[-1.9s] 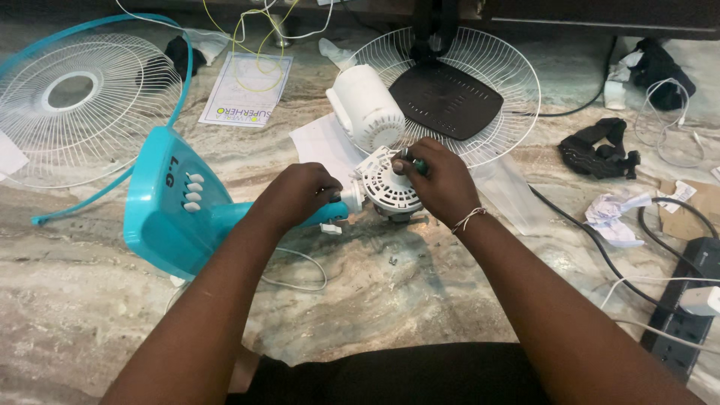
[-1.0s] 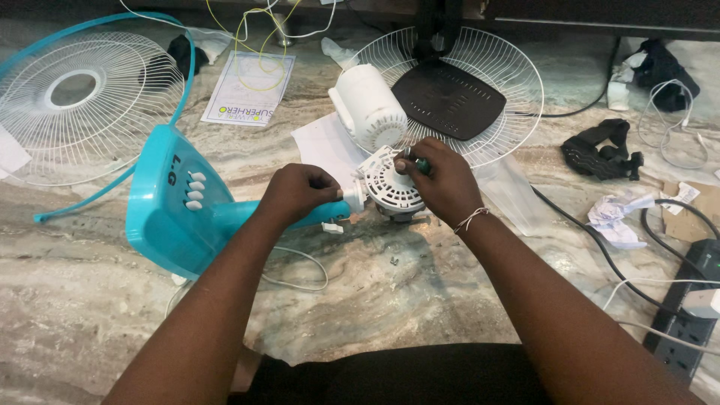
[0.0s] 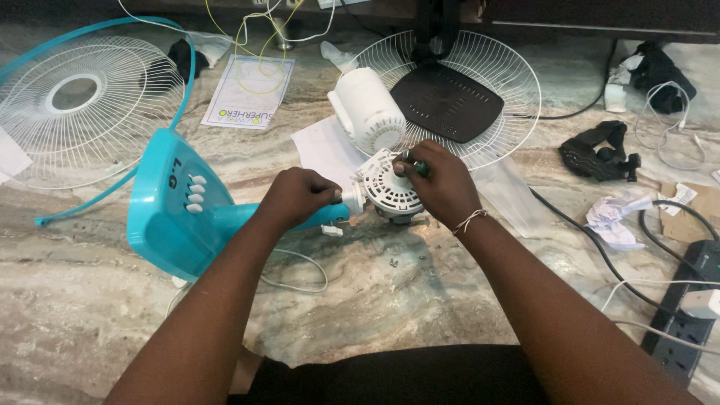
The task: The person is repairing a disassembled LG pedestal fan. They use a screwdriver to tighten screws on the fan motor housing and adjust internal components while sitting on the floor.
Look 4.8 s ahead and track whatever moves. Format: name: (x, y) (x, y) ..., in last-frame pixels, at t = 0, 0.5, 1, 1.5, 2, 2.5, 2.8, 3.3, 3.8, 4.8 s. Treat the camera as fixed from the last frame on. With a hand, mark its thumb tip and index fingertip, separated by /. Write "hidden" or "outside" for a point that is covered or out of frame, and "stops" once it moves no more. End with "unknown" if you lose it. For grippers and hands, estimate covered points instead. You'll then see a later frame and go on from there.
green-handled screwdriver: (416, 166) (417, 165) (417, 165) (421, 165) (423, 158) (432, 121) (374, 140) (362, 156) (363, 156) (345, 165)
right hand: (395, 167)/(405, 164) (396, 167)/(403, 164) (395, 166)/(405, 162) (396, 165)/(405, 151) (398, 157)/(410, 150) (423, 130)/(432, 108) (361, 149)/(369, 107) (351, 158)/(357, 135) (351, 160)/(359, 138) (340, 171)/(332, 135)

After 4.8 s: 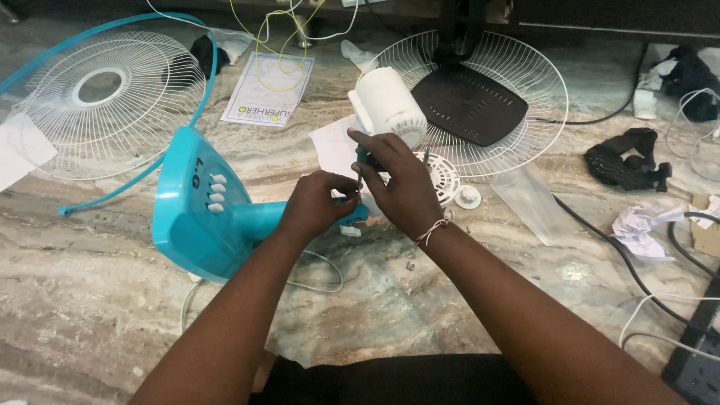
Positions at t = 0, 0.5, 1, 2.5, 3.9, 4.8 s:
green-handled screwdriver: (361, 163) (391, 150) (440, 163) (447, 189) (445, 182) (441, 184)
turquoise LG fan stand: (215, 208) (216, 211) (221, 216) (243, 211) (223, 213) (222, 212)
fan motor with white vented housing: (428, 186) (428, 186) (415, 194) (421, 207) stops
left hand: (356, 201)/(358, 189) (357, 204)/(359, 192) (357, 208)/(358, 198) (369, 215)/(372, 211) (355, 208)/(360, 197) (352, 199)/(363, 198)
right hand: (356, 170)/(349, 133) (387, 146)/(389, 112) (421, 163)/(431, 154) (426, 191)/(433, 192) (425, 181)/(432, 184) (421, 183)/(428, 189)

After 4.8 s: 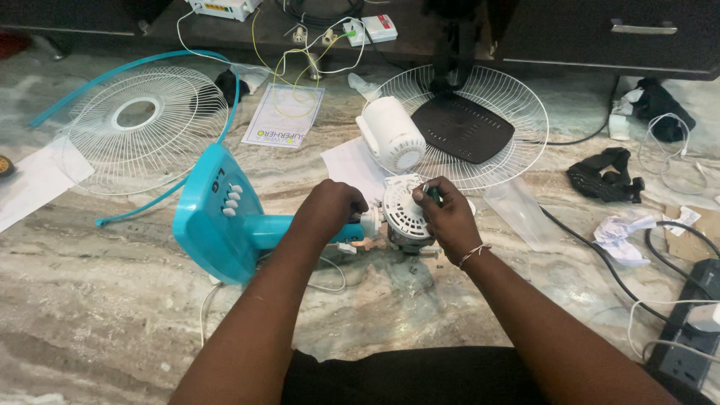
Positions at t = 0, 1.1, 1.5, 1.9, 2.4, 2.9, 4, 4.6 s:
green-handled screwdriver: (433, 194) (434, 192) (432, 192) (432, 194) (426, 195) (429, 195) (439, 191) (394, 165)
left hand: (352, 207)/(362, 207) (361, 213)/(355, 209) (360, 214)/(353, 209) (361, 216)/(352, 216) (352, 214)/(351, 216) (357, 227)/(351, 217) (362, 229)/(356, 216) (364, 229)/(356, 217)
right hand: (415, 193)/(422, 197) (416, 192)/(423, 195) (415, 192)/(420, 198) (413, 194)/(419, 198) (409, 196)/(416, 194) (412, 195)/(418, 195) (425, 188)/(422, 183) (399, 156)/(397, 137)

